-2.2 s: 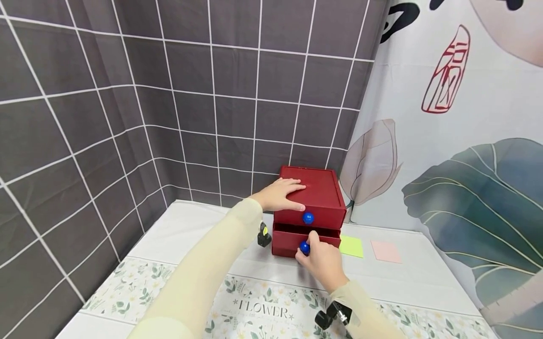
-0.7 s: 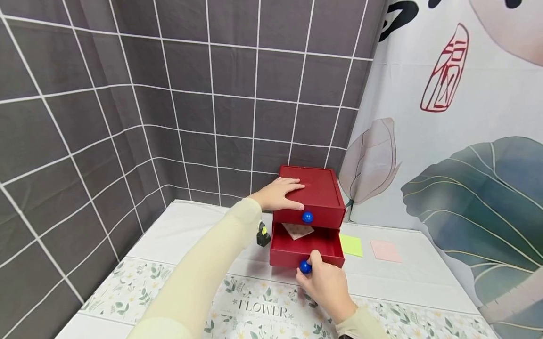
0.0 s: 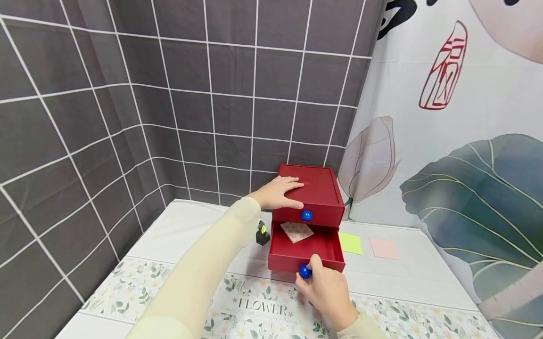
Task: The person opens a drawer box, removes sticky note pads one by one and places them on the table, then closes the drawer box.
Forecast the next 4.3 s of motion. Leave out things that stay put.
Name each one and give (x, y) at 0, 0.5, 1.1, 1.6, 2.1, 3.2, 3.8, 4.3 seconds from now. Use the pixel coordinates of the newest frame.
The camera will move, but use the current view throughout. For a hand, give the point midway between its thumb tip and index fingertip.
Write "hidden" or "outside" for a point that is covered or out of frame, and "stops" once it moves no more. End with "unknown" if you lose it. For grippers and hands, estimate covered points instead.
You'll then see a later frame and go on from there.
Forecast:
pale green sticky note pad: (297, 232) (297, 232) (297, 232) (297, 232) (291, 235) (290, 246) stops
right hand: (308, 275) (309, 279) (307, 285) (305, 251) (296, 249) (296, 257) (293, 257) (293, 250)

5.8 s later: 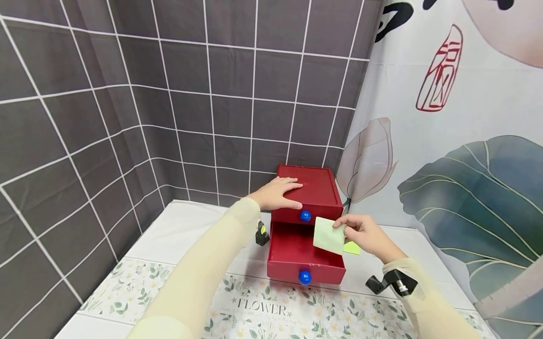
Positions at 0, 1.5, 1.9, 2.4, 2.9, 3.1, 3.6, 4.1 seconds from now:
pale green sticky note pad: (329, 235) (357, 233) (356, 247) (352, 259) (351, 263) stops
right hand: (344, 230) (377, 231) (375, 245) (370, 258) (366, 268) (365, 272) (364, 279) (363, 272)

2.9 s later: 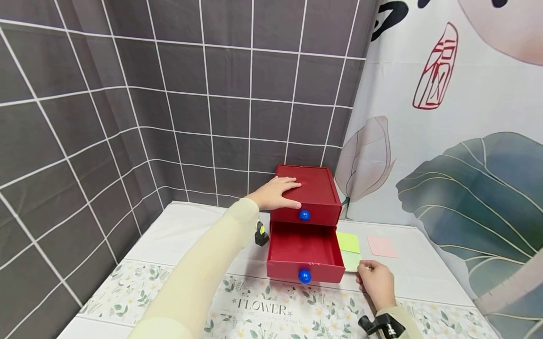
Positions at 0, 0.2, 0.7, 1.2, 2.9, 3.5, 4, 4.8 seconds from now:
red drawer with blue knob: (305, 255) (305, 255) (305, 255) (305, 255) (304, 254) (304, 249) (305, 246) (304, 238)
right hand: (365, 266) (365, 270) (363, 278) (362, 270) (304, 282) (305, 270) (306, 264) (303, 247)

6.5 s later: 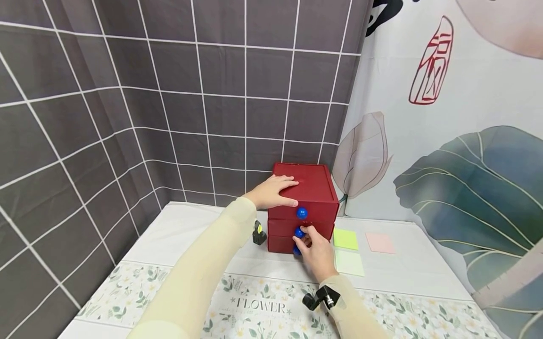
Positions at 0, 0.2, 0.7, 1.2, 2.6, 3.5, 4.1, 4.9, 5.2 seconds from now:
red drawer with blue knob: (296, 245) (296, 245) (296, 245) (298, 245) (299, 254) (300, 263) (300, 267) (297, 271) (297, 271)
right hand: (300, 235) (301, 235) (305, 247) (299, 249) (302, 262) (303, 280) (302, 289) (289, 257) (290, 259)

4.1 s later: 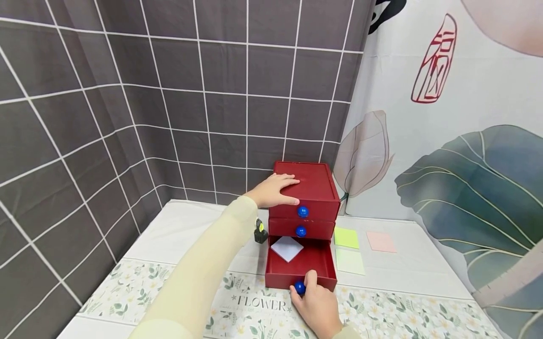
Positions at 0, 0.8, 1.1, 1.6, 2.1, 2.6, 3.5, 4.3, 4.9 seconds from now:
light blue sticky note pad: (287, 249) (283, 248) (282, 249) (283, 249) (283, 253) (293, 252) (341, 239) (386, 251) (388, 267)
right hand: (303, 288) (291, 256) (290, 258) (293, 265) (295, 261) (303, 254) (356, 240) (399, 254) (404, 278)

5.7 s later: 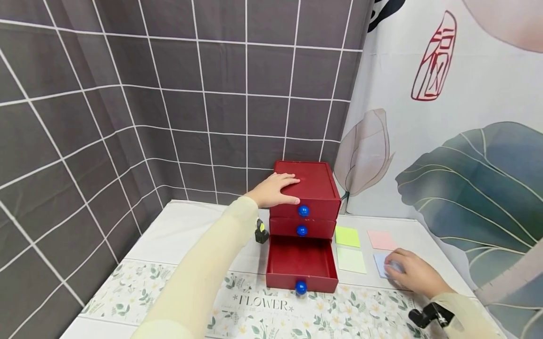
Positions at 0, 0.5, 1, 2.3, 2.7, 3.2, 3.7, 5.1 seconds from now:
red drawer with blue knob: (301, 266) (301, 266) (302, 265) (301, 259) (301, 255) (301, 249) (300, 246) hidden
right hand: (390, 270) (346, 262) (306, 288) (303, 281) (301, 273) (299, 263) (298, 255) unknown

